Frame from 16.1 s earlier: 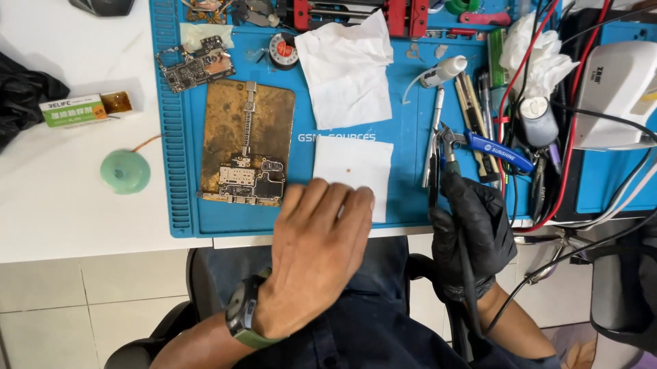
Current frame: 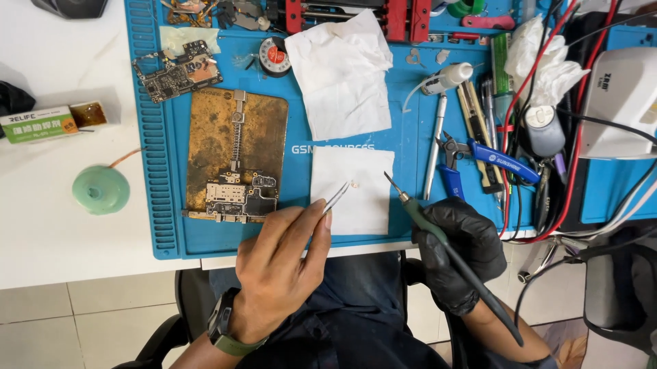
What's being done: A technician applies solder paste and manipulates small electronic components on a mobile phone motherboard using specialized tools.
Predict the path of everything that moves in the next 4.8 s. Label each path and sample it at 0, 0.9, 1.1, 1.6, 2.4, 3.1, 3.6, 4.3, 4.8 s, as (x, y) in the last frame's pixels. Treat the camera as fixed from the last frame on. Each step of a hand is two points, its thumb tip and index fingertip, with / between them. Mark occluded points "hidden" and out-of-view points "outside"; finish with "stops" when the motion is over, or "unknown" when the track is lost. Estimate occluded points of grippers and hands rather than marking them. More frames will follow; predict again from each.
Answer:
curved metal tweezers: (328, 205) (303, 202) (304, 197) (296, 207) (285, 233) (269, 279) (264, 256) (269, 264) (384, 244)
crumpled white tissue wad: (542, 64) (542, 64) (542, 64) (542, 64) outside outside outside outside (644, 280)
left hand: (329, 223)/(324, 206) (315, 218)/(309, 199) (316, 215)/(306, 200) (309, 218)/(300, 204) (296, 261)/(283, 237) (272, 301)/(272, 284) (262, 268)/(266, 254) (266, 286)/(272, 267) (374, 295)/(391, 260)
right hand: (432, 233)/(440, 215) outside outside outside (548, 72)/(558, 69) outside unknown

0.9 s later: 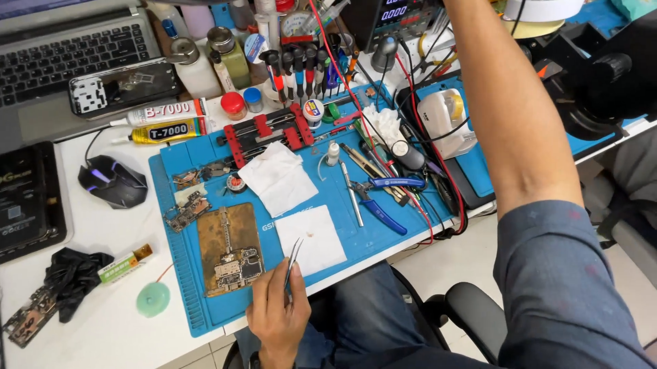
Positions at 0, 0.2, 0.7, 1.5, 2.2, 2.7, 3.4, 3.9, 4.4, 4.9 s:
curved metal tweezers: (291, 269) (291, 265) (287, 274) (277, 287) (282, 333) (284, 332) (284, 330) (340, 265) (353, 193) (353, 204)
crumpled white tissue wad: (382, 126) (382, 126) (382, 126) (301, 101) (218, 76) (208, 76) (189, 76) (459, 210) (458, 215) (400, 264)
left hand: (300, 275)/(291, 263) (300, 272)/(290, 265) (295, 276)/(285, 268) (286, 301)/(271, 285) (283, 345)/(281, 333) (283, 340)/(284, 329) (284, 345)/(285, 329) (345, 303)/(338, 269) (363, 232)/(360, 202) (364, 284)/(350, 272)
right hand: outside/(540, 5) (494, 32)/(483, 39) (431, 16)/(421, 33) (396, 130)/(399, 126) (195, 55)/(192, 51) unknown

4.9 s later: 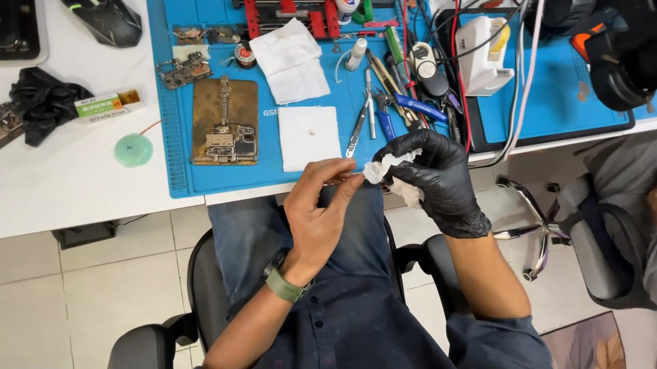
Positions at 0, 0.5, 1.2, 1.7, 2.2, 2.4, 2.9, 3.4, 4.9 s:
crumpled white tissue wad: (397, 174) (379, 148) (363, 145) (343, 141) (322, 136) (314, 134) hidden hidden hidden
left hand: (362, 177)/(353, 159) (282, 191)/(268, 181) (246, 227)/(243, 219) (306, 161)/(304, 149) (314, 165)/(310, 152) stops
right hand: (388, 162)/(392, 147) (371, 144)/(371, 131) (369, 149)/(362, 141) (321, 140)/(319, 133) (325, 144)/(313, 130) (328, 145)/(318, 134) (337, 147)/(318, 138) (336, 145)/(316, 137) (326, 140)/(313, 129)

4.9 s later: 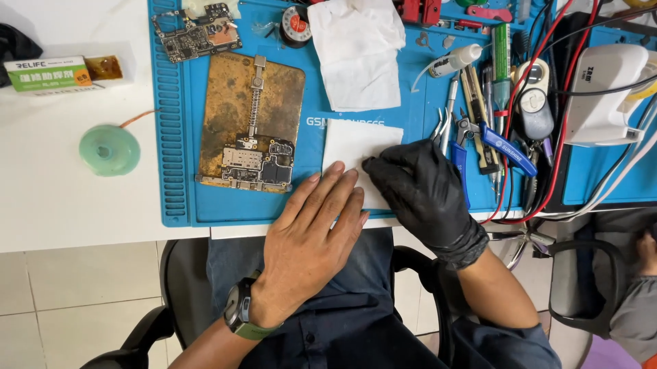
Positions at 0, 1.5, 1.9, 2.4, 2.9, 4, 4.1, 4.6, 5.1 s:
crumpled white tissue wad: hidden (435, 192) (571, 226) (588, 139) (605, 82) (585, 94) stops
wrinkled white tissue sheet: (356, 53) (356, 53) (356, 53) (356, 53) (356, 53) (356, 53) (356, 53) (373, 47) (402, 71)
left hand: (367, 213)/(363, 189) (358, 195)/(369, 176) (370, 168)/(394, 155) (355, 177)/(374, 166) (345, 179)/(374, 167) (340, 149)/(376, 133) (329, 149)/(377, 129) (334, 114)/(388, 100) (329, 186)/(346, 181)
right hand: (384, 176)/(372, 158) (436, 195)/(435, 188) (552, 206)/(566, 191) (581, 125)/(598, 100) (559, 116)/(589, 79) (456, 185)/(446, 165) (456, 183)/(446, 163) (451, 179)/(447, 162) (401, 163)/(399, 144)

